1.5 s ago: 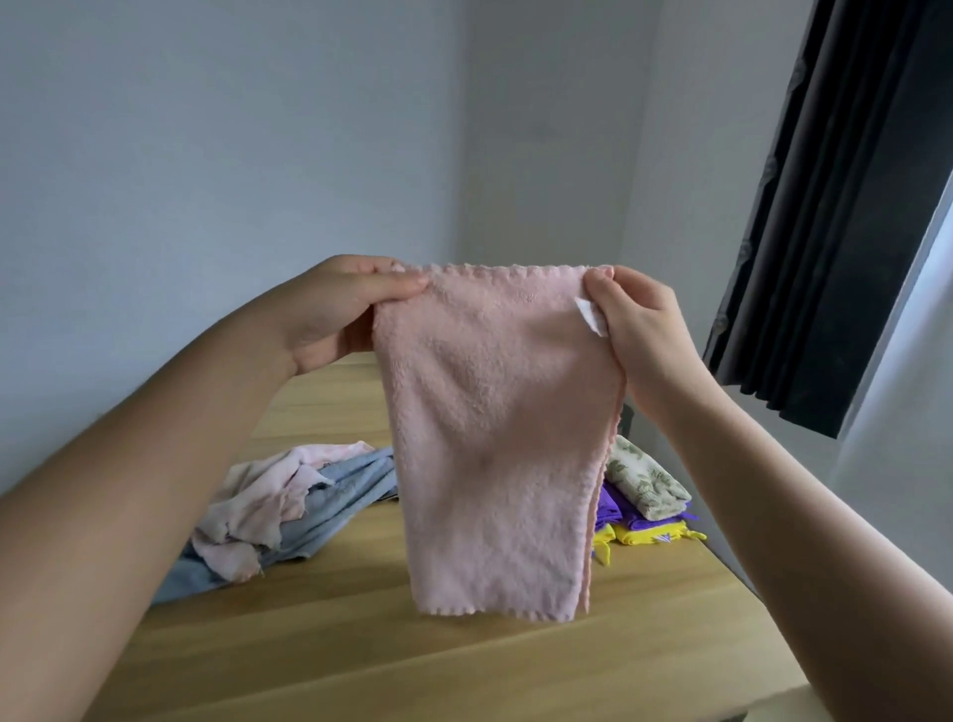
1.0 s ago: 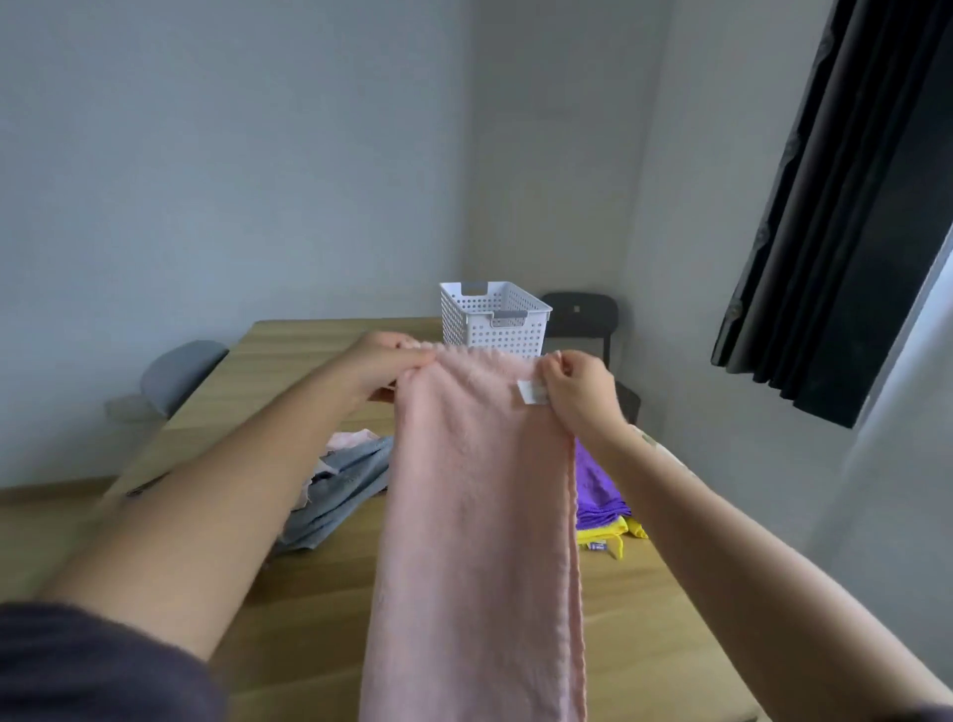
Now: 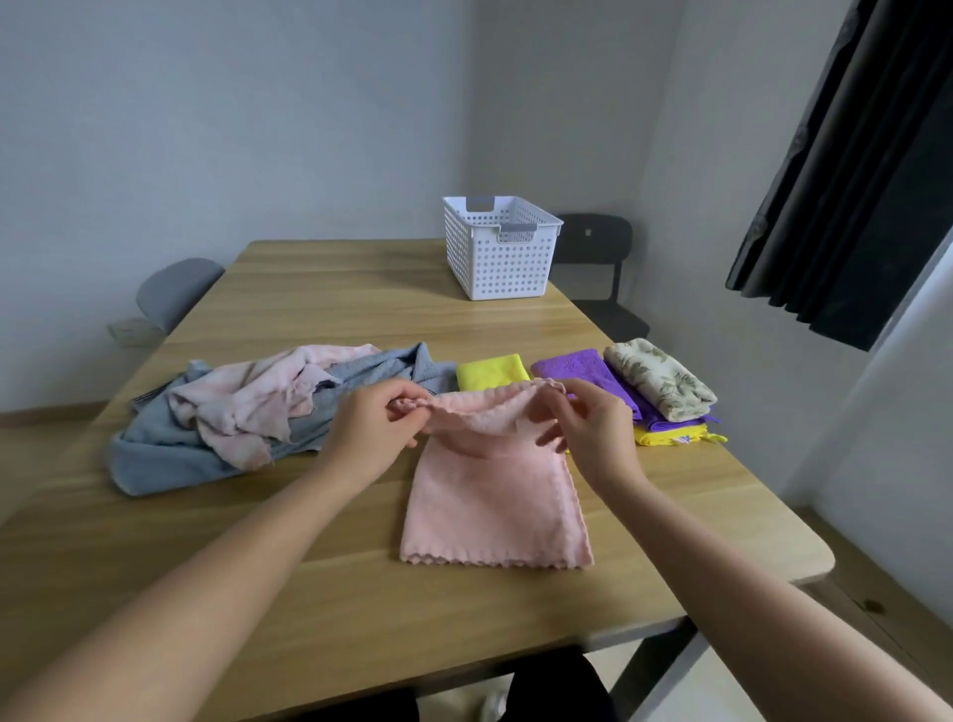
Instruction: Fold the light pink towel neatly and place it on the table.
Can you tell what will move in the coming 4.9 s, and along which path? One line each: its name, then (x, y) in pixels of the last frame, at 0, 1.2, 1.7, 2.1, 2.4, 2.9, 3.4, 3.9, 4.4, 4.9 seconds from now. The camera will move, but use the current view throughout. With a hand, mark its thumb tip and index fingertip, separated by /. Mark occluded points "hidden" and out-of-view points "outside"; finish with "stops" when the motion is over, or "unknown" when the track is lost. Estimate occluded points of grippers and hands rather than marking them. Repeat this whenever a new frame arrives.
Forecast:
light pink towel: (494, 479) (494, 496) (487, 496) (482, 539) (495, 548) (447, 563) (458, 572) (454, 566) (462, 592) (468, 608)
left hand: (421, 409)/(432, 405) (433, 568)/(446, 543) (471, 509)/(442, 444) (438, 477)/(430, 444) (453, 485)/(434, 473) (474, 458)/(479, 453) (446, 497)/(414, 447) (451, 502)/(427, 449) (456, 592)/(437, 497) (385, 662)/(437, 598)
right hand: (550, 388)/(538, 401) (567, 573)/(558, 553) (504, 526)/(519, 453) (506, 503)/(522, 476) (522, 497)/(548, 490) (480, 526)/(485, 533) (468, 514)/(467, 459) (459, 524)/(461, 468) (474, 581)/(473, 498) (542, 671)/(504, 562)

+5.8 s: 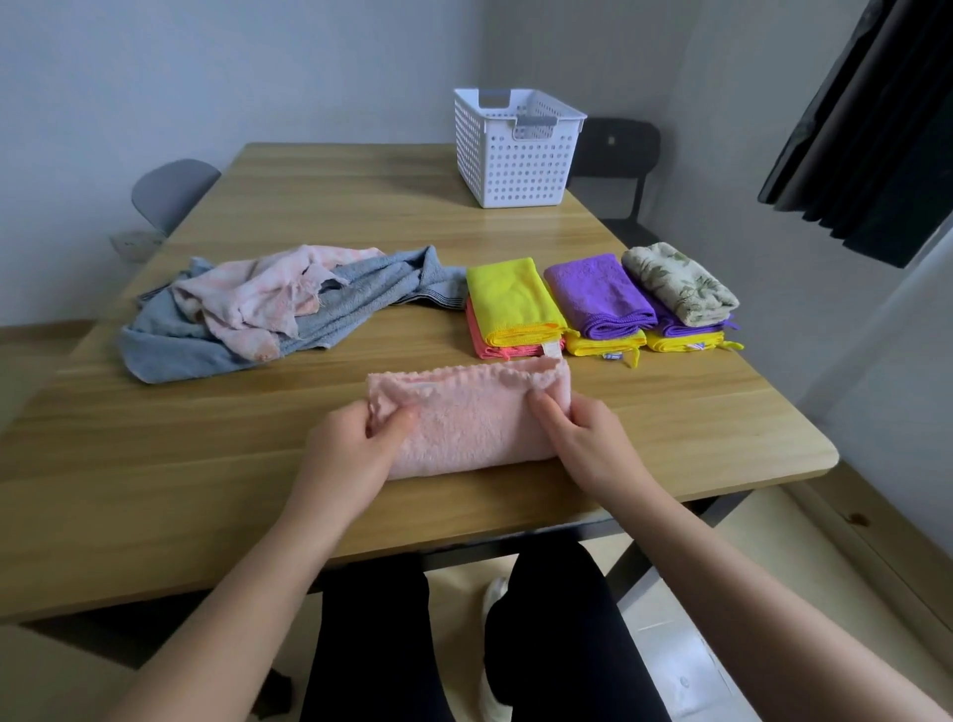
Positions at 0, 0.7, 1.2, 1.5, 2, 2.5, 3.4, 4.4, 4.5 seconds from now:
light pink towel: (469, 421) (467, 432) (462, 433) (467, 438) (462, 408) (561, 316) (603, 288) (601, 271) (601, 271)
left hand: (418, 404)/(386, 446) (425, 411)/(446, 388) (444, 420)/(426, 389) (446, 430)/(427, 389) (434, 395)/(427, 362) (520, 243)/(506, 267) (593, 234)/(594, 231) (497, 255)/(505, 231) (442, 268)/(451, 251)
right hand: (531, 393)/(558, 433) (501, 399)/(478, 378) (486, 418)/(491, 376) (478, 422)/(485, 391) (485, 416)/(486, 376) (595, 307)/(588, 295) (642, 294)/(634, 271) (566, 259)/(560, 224) (520, 266)/(513, 229)

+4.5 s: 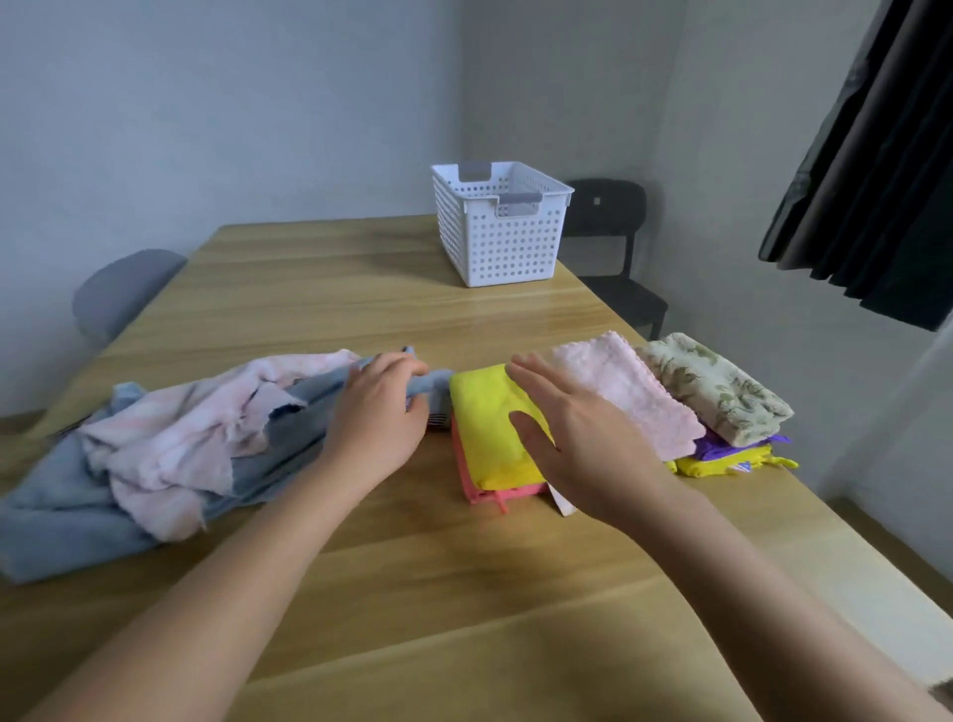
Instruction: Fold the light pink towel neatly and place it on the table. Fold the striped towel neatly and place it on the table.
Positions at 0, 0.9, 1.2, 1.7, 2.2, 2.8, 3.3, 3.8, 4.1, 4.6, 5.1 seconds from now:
pink and white striped towel: (194, 432) (294, 414) (314, 419) (341, 450) (346, 503) (416, 507) (432, 456) (462, 446) (499, 413) (513, 427) (428, 450)
left hand: (412, 393)/(424, 368) (267, 384)/(280, 375) (345, 457)/(355, 455) (268, 429)/(246, 399) (245, 419)/(251, 479) (298, 465)/(311, 441) (244, 418)/(216, 426) (329, 540)/(359, 595) (390, 493)/(390, 433) (356, 368)/(380, 343) (263, 321)/(258, 345)
right hand: (509, 405)/(498, 351) (376, 440)/(370, 413) (411, 427)/(392, 422) (378, 473)/(382, 429) (379, 433)/(394, 458) (435, 425)/(427, 414) (469, 374)/(457, 371) (506, 316)/(482, 304) (532, 283)/(504, 262) (598, 300)/(571, 282) (564, 417)/(566, 411)

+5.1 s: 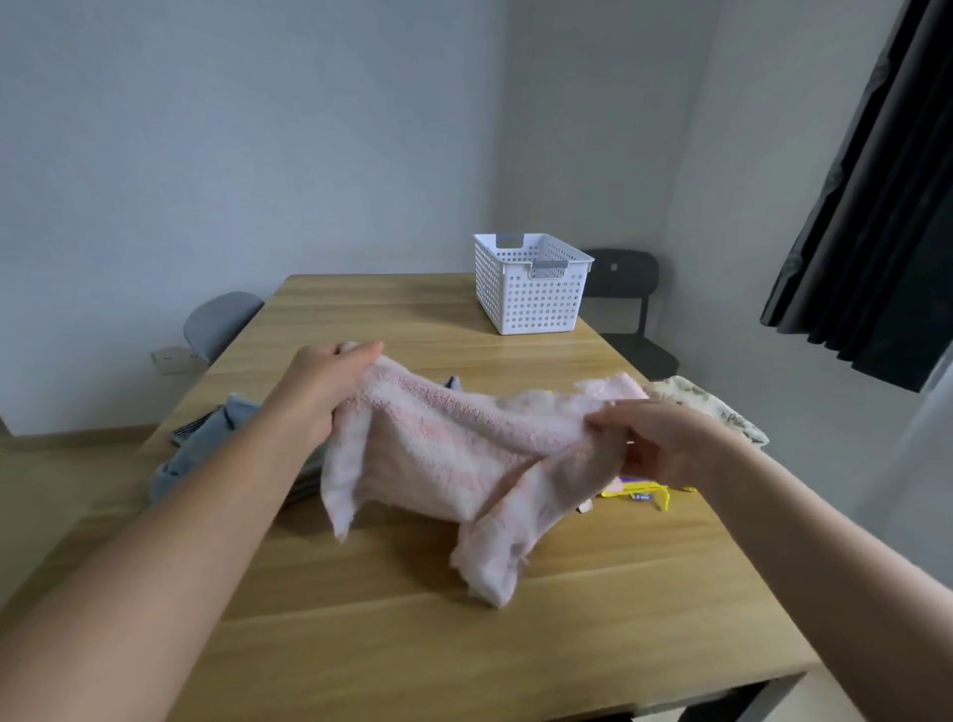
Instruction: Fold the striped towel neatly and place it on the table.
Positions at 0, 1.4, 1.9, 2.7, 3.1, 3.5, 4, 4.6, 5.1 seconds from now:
pink and white striped towel: (476, 454) (519, 406) (535, 402) (541, 404) (542, 415) (534, 384) (534, 410) (529, 428) (526, 427)
left hand: (383, 341)/(377, 357) (358, 293)/(359, 282) (379, 307)/(379, 282) (376, 314)/(385, 301) (371, 334)/(386, 313) (362, 284)/(370, 280) (355, 314)/(367, 297) (344, 341)/(367, 319) (344, 329)/(353, 322)
right hand: (587, 422)/(588, 417) (680, 314)/(681, 289) (704, 311)/(700, 295) (718, 305)/(702, 302) (715, 329)/(710, 310) (763, 306)/(721, 292) (719, 326)/(713, 287) (716, 337)/(709, 320) (717, 347)/(714, 350)

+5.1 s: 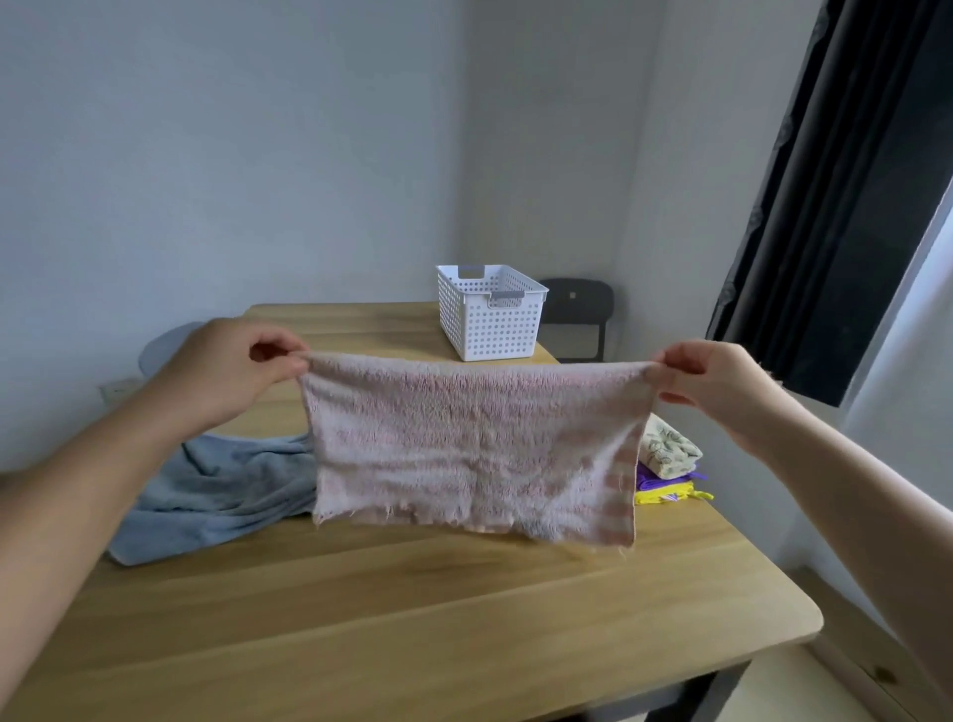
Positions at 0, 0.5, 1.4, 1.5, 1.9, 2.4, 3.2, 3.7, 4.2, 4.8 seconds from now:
pink and white striped towel: (476, 447) (469, 422) (474, 452) (479, 453) (482, 455) (501, 476) (511, 487) (572, 459) (524, 523) (501, 589)
left hand: (305, 359)/(314, 353) (322, 304)/(317, 301) (465, 325)/(465, 329) (457, 326)/(457, 328) (479, 330)/(477, 336) (506, 356)/(501, 340) (528, 364)/(515, 371) (507, 438)/(506, 421) (468, 408)/(484, 423) (438, 525)/(455, 505)
right hand: (642, 370)/(641, 373) (608, 329)/(606, 328) (490, 319)/(473, 330) (498, 319)/(482, 327) (500, 318)/(481, 330) (530, 344)/(512, 358) (547, 373)/(523, 390) (602, 343)/(596, 352) (578, 426)/(574, 435) (573, 522)/(554, 513)

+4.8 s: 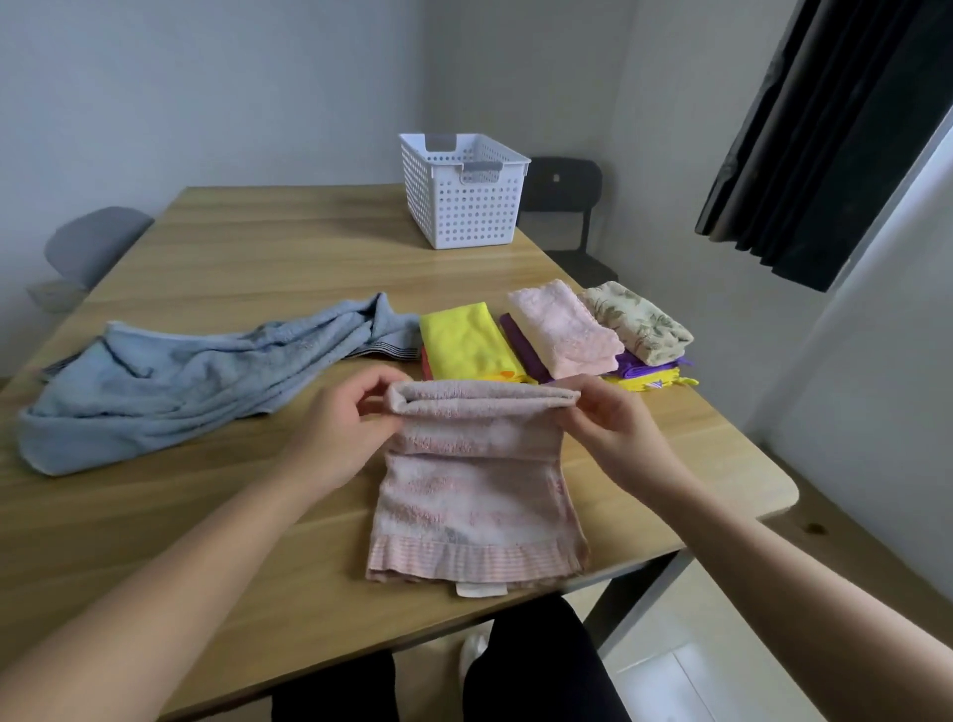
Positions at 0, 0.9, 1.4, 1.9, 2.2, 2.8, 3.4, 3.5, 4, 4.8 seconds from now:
pink and white striped towel: (476, 484) (459, 518) (459, 520) (453, 438) (464, 322) (475, 345) (469, 345) (470, 345) (471, 337) (471, 337)
gray-blue towel: (201, 380) (201, 380) (201, 380) (201, 380) (201, 380) (201, 380) (201, 380) (201, 380) (201, 380) (245, 438)
left hand: (405, 421)/(423, 400) (456, 484)/(432, 406) (442, 504)/(408, 429) (416, 381)/(417, 355) (444, 254)/(454, 266) (476, 293)/(477, 258) (457, 335)/(449, 304) (457, 335)/(450, 306) (320, 361)/(290, 327) (247, 370)/(247, 387)
right hand: (555, 413)/(535, 405) (465, 489)/(481, 421) (482, 506)/(497, 429) (506, 457)/(521, 433) (485, 346)/(515, 322) (505, 360)/(493, 336) (490, 362)/(502, 353) (489, 363)/(504, 358) (417, 356)/(408, 323) (332, 376)/(317, 352)

